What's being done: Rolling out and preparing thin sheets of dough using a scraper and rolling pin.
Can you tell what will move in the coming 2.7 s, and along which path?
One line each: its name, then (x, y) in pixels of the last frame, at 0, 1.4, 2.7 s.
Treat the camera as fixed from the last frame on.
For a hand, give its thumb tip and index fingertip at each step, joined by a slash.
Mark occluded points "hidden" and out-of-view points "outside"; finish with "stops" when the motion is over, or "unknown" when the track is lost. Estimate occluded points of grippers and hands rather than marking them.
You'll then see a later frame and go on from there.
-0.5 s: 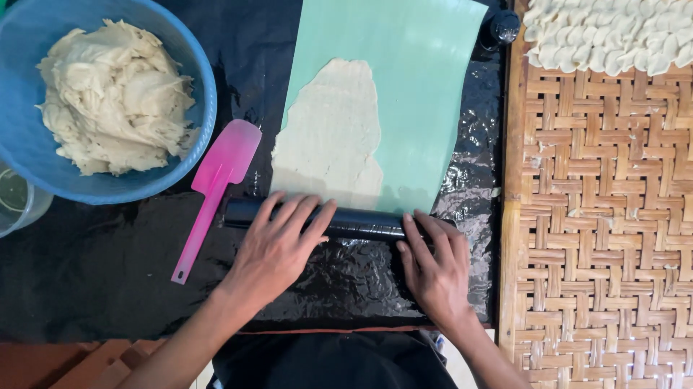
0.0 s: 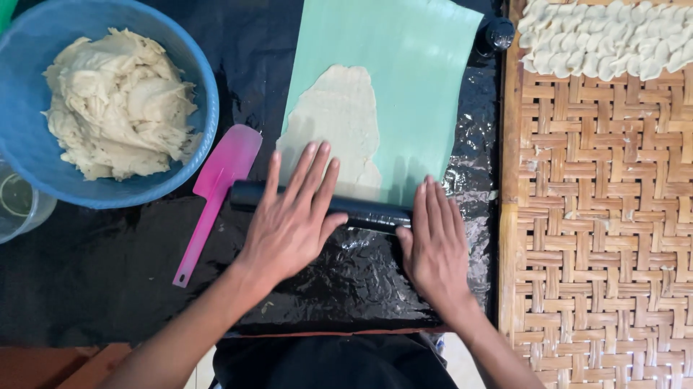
black rolling pin: (342, 211) (373, 131) (400, 115)
pink plastic spatula: (221, 188) (221, 188) (88, 155)
left hand: (347, 216)/(332, 160) (398, 74)/(378, 6) (65, 170)/(73, 163)
right hand: (402, 223)/(425, 184) (457, 91)/(481, 72) (223, 106)/(232, 55)

